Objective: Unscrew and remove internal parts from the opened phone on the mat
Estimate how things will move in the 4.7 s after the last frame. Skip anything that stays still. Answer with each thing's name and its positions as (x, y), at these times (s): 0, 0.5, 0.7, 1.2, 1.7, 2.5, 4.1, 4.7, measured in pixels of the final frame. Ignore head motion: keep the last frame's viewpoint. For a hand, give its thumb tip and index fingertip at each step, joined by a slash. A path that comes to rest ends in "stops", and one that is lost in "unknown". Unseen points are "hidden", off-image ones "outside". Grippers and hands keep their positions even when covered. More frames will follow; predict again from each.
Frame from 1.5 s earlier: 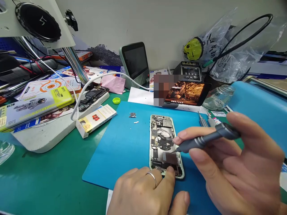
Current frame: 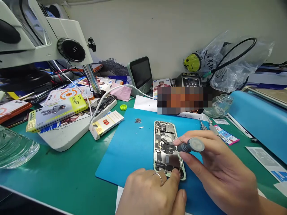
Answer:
gray precision screwdriver: (187, 147) (173, 159) (173, 154) (195, 137) (200, 140) (196, 135) stops
left hand: (172, 182)/(179, 174) (174, 187)/(181, 178) (177, 189)/(182, 179) (178, 193)/(179, 183) (178, 194)/(180, 184) (179, 195)/(178, 183) (179, 194)/(177, 186) (178, 194)/(175, 185)
right hand: (183, 151)/(182, 143) (180, 156)/(170, 153) (184, 146)/(173, 146) (196, 137)/(192, 139) (194, 142)/(193, 139) (199, 128)/(204, 128) (200, 130)/(200, 127) (200, 130)/(201, 127)

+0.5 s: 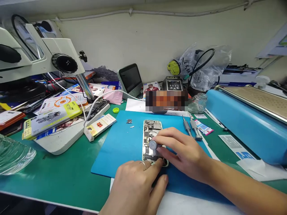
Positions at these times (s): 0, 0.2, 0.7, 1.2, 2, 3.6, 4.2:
gray precision screwdriver: (155, 148) (156, 145) (178, 131) (182, 132) (180, 129) stops
left hand: (158, 172)/(165, 164) (160, 172)/(165, 165) (160, 175)/(163, 168) (160, 175)/(164, 169) (161, 176)/(162, 169) (160, 175)/(161, 171) (160, 175)/(160, 171)
right hand: (160, 144)/(151, 142) (164, 137)/(156, 138) (177, 130)/(175, 133) (176, 134)/(176, 132) (182, 123)/(186, 123) stops

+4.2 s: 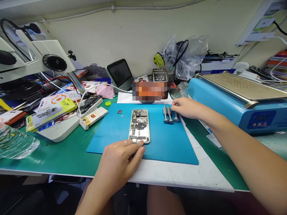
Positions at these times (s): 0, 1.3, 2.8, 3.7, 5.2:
gray precision screwdriver: (165, 114) (165, 114) hidden (154, 128) (159, 123)
small square metal phone component: (119, 112) (119, 112) hidden hidden (144, 120)
left hand: (141, 147)/(144, 146) (142, 148)/(145, 144) (123, 112)/(121, 109) (139, 117)/(140, 123) (141, 119)/(140, 124)
right hand: (168, 110)/(170, 109) (165, 109)/(169, 109) (155, 109)/(154, 110) (144, 124)/(138, 118) (145, 120)/(142, 116)

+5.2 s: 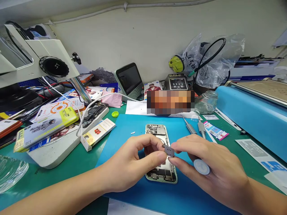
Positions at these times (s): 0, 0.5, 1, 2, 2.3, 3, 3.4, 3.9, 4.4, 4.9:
gray precision screwdriver: (200, 165) (194, 169) (187, 170) (169, 172) (165, 172) (166, 173) (167, 174) (170, 174) (170, 173) (176, 168)
small square metal phone component: (169, 151) (167, 152) (162, 156) (149, 158) (146, 159) (146, 158) (144, 157) (144, 158) (144, 158) (147, 159)
left hand: (169, 153)/(164, 158) (167, 149)/(163, 160) (163, 147)/(157, 159) (144, 174)/(127, 169) (143, 173)/(127, 168) (141, 171)/(125, 168) (138, 166)/(125, 166) (137, 165)/(126, 167) (136, 165)/(124, 166) (146, 159)/(127, 164)
right hand: (173, 154)/(171, 150) (169, 159)/(169, 157) (169, 161)/(162, 155) (163, 161)/(152, 164) (160, 159)/(149, 165) (163, 158)/(149, 165) (164, 157)/(148, 164) (164, 157)/(147, 163) (164, 156)/(148, 164) (160, 158)/(155, 161)

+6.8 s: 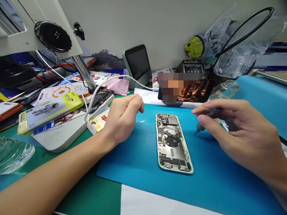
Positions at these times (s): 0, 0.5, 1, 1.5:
gray precision screwdriver: (207, 119) (199, 115) (144, 117) (216, 117)
left hand: (140, 97)/(141, 114) (132, 93)/(135, 114) (129, 93)/(133, 109) (152, 111)/(153, 123)
right hand: (203, 114)/(201, 107) (197, 120)/(200, 91) (142, 122)/(139, 110) (203, 121)/(247, 96)

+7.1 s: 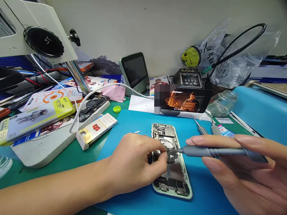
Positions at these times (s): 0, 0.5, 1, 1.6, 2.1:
left hand: (162, 154)/(165, 160) (162, 154)/(166, 159) (163, 154)/(168, 158) (163, 154)/(170, 158) (164, 153)/(170, 156)
right hand: (204, 150)/(238, 129) (205, 152)/(240, 131) (201, 152)/(227, 134) (203, 151)/(230, 128) (204, 151)/(232, 132)

